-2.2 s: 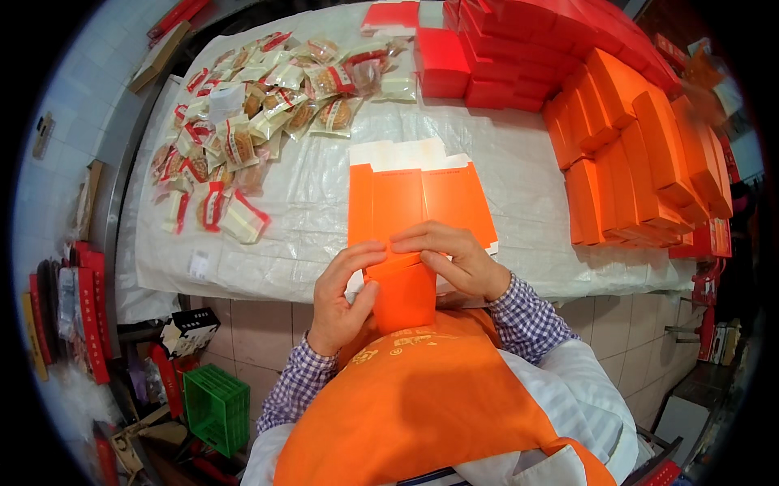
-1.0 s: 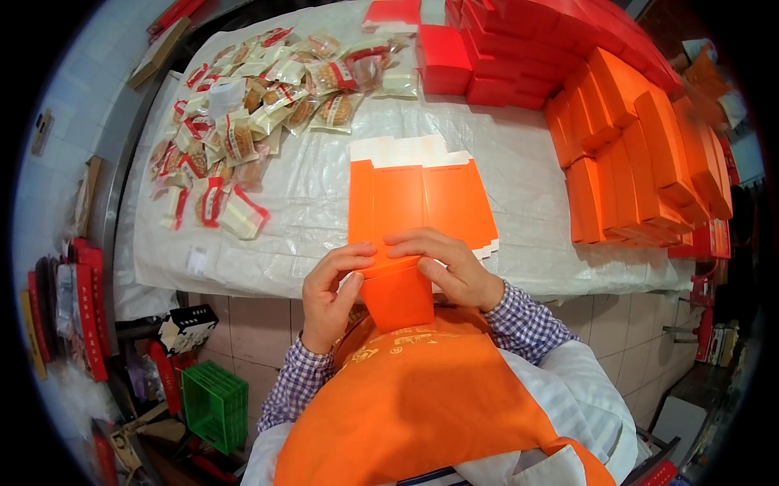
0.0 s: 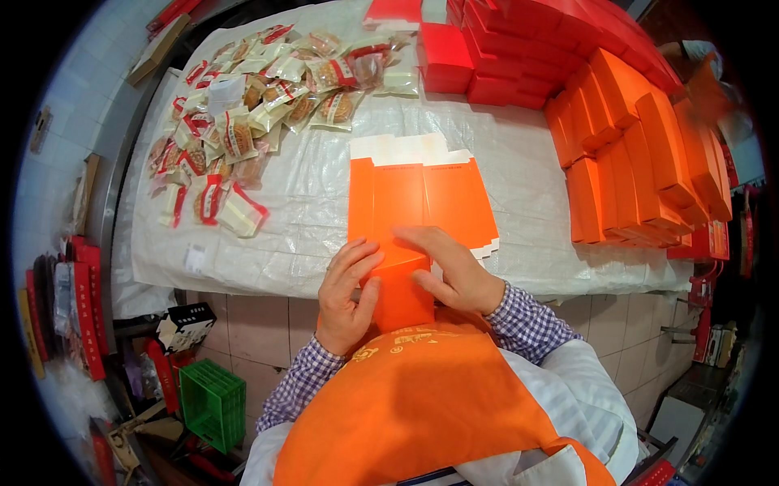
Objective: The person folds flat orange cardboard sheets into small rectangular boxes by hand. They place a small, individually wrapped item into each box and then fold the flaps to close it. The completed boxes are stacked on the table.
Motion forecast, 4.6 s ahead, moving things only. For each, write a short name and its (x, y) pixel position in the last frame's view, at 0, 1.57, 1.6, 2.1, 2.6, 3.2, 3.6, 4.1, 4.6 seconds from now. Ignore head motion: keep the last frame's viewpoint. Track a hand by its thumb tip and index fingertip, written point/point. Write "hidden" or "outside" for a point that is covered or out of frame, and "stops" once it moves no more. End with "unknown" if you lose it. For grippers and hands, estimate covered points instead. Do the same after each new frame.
orange cardboard box: (400, 287) (744, 167) (744, 167) (723, 152) stops
orange cardboard box with white flaps: (387, 204) (387, 204) (387, 204) (387, 204) (387, 204) (389, 208) (388, 208) (377, 207) (373, 231)
left hand: (371, 279)/(379, 256) (388, 237)/(394, 211) (391, 239)/(396, 214) (375, 254)/(383, 243) (388, 265)/(384, 247) (388, 267)/(381, 242) (390, 266)/(382, 242) (344, 238)/(330, 217) (331, 212)/(342, 200)
right hand: (415, 273)/(399, 240) (734, 192)/(734, 181) (737, 189)/(735, 181) (648, 205)/(661, 185) (482, 241)/(494, 211) (420, 174)/(420, 153) (416, 170)/(419, 159) (417, 162)/(423, 160) (429, 204)/(435, 170)

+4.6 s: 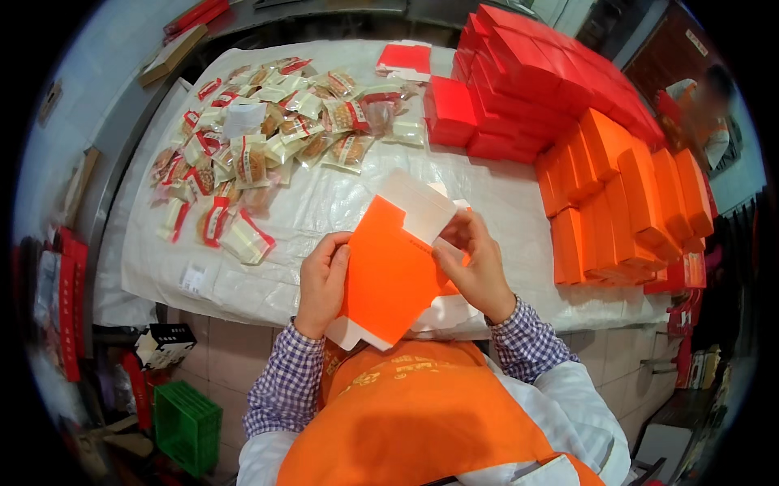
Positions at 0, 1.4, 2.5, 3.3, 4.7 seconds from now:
orange cardboard box with white flaps: (389, 270) (417, 336) (443, 337) (406, 242) (412, 271)
left hand: (346, 249)/(356, 239) (411, 359)/(390, 276) (416, 352)/(403, 284) (387, 269)/(382, 268) (392, 273)/(370, 241)
right hand: (437, 249)/(444, 219) (439, 292)/(431, 282) (463, 302)/(451, 285) (494, 261)/(505, 221) (420, 284)/(436, 235)

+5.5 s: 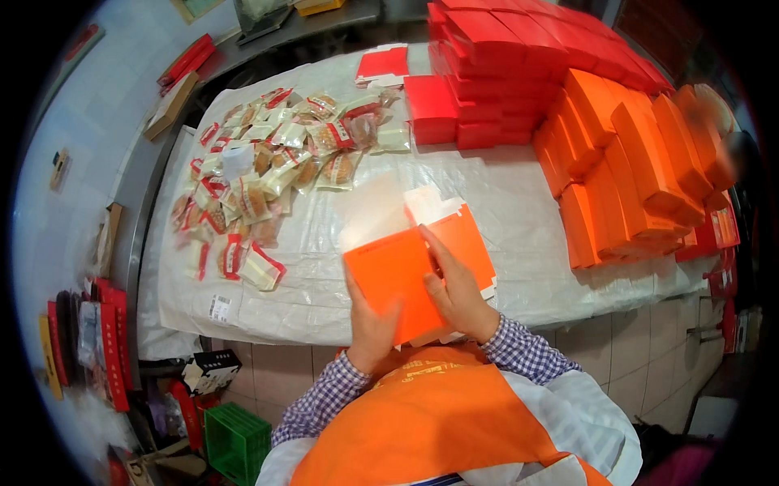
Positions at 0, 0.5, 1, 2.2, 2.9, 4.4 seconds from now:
orange cardboard box with white flaps: (396, 282) (418, 306) (421, 320) (420, 330) (421, 331) (428, 330)
left hand: (393, 294)/(353, 255) (398, 295)/(379, 250) (383, 293)/(382, 270) (382, 290)/(386, 277) (385, 294)/(394, 275) (415, 289)/(408, 266)
right hand: (426, 278)/(426, 229) (436, 271)/(427, 233) (450, 268)/(432, 259) (449, 276)/(430, 269) (438, 291)/(422, 270) (455, 280)/(422, 269)

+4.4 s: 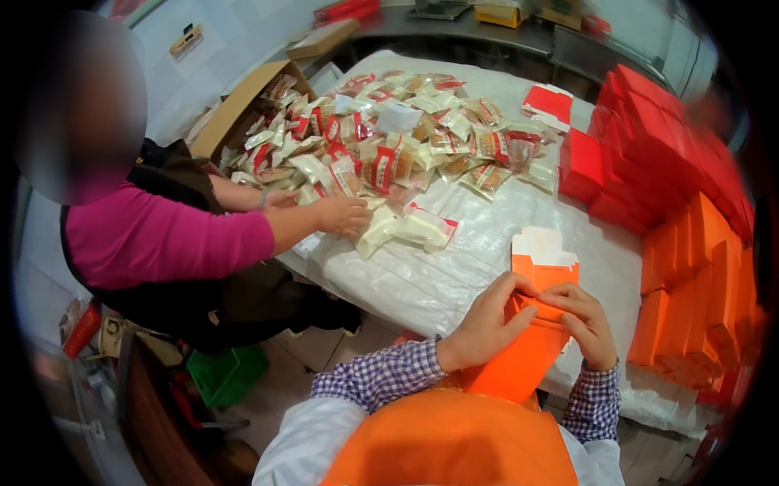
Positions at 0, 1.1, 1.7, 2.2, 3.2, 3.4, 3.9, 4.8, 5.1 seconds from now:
orange cardboard box with white flaps: (521, 352) (510, 332) (508, 330) (506, 330) (514, 349) (514, 353) (527, 363) stops
left hand: (529, 312)/(533, 290) (509, 292)/(513, 284) (501, 290)/(509, 279) (502, 290)/(511, 273) (517, 305)/(516, 289) (526, 313)/(527, 298) (541, 322)/(544, 308) (526, 331)/(540, 313) (524, 335)/(538, 313)
right hand: (564, 320)/(543, 298) (558, 297)/(552, 287) (554, 299)/(551, 294) (554, 295)/(552, 293) (564, 319)/(564, 312) (558, 323)/(563, 323) (555, 325)/(547, 289) (566, 326)/(554, 316) (557, 330)/(547, 320)

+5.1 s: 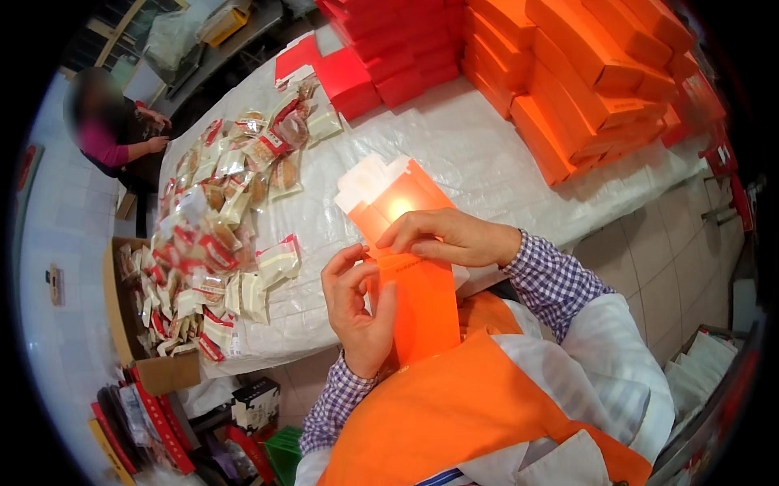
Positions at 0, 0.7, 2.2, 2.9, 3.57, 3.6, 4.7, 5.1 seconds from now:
orange cardboard box with white flaps: (420, 304) (421, 307) (414, 312) (405, 320) (408, 307) (410, 308) (389, 262) (360, 286)
left hand: (389, 285)/(373, 261) (388, 284)/(375, 258) (382, 292)/(373, 277) (373, 295)/(362, 277) (371, 290)/(369, 265) (374, 289)/(369, 262) (398, 284)/(368, 262) (349, 308)/(297, 285)
right hand: (416, 251)/(397, 253) (413, 257)/(390, 252) (415, 272)/(396, 273) (398, 280)/(377, 278) (412, 268)/(384, 253) (411, 270)/(384, 255) (401, 273)/(393, 234) (385, 288)/(377, 247)

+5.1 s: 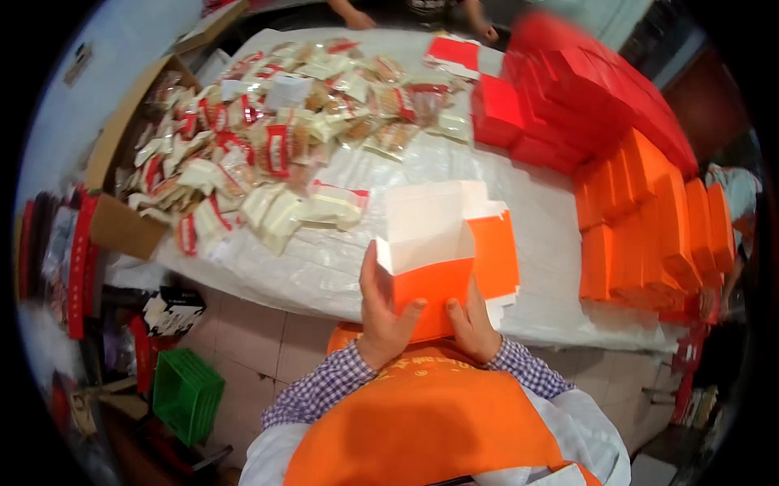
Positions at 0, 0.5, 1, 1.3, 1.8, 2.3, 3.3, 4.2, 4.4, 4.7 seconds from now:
orange cardboard box with white flaps: (431, 286) (439, 307) (441, 316) (432, 310) (406, 292) (393, 279) (442, 317) (461, 358) (463, 352) (456, 343)
wrapped pastry packet: (391, 139) (391, 139) (391, 139) (391, 139) (391, 139) (390, 142) (456, 255) hidden hidden hidden
left hand: (426, 301)/(369, 245) (422, 299)/(409, 257) (410, 288)/(412, 276) (397, 278)/(403, 277) (369, 272)/(372, 259) (361, 274)/(363, 253) (417, 298)/(426, 278) (441, 333)/(450, 314) (443, 339)/(446, 318) (436, 332)/(434, 313)
right hand: (445, 300)/(454, 261) (465, 291)/(468, 254) (470, 274)/(466, 274) (458, 266)/(450, 274) (433, 238)/(425, 220) (387, 144)/(402, 128) (467, 273)/(474, 241) (472, 341)/(467, 327) (512, 316)/(508, 296) (491, 315)/(484, 293)

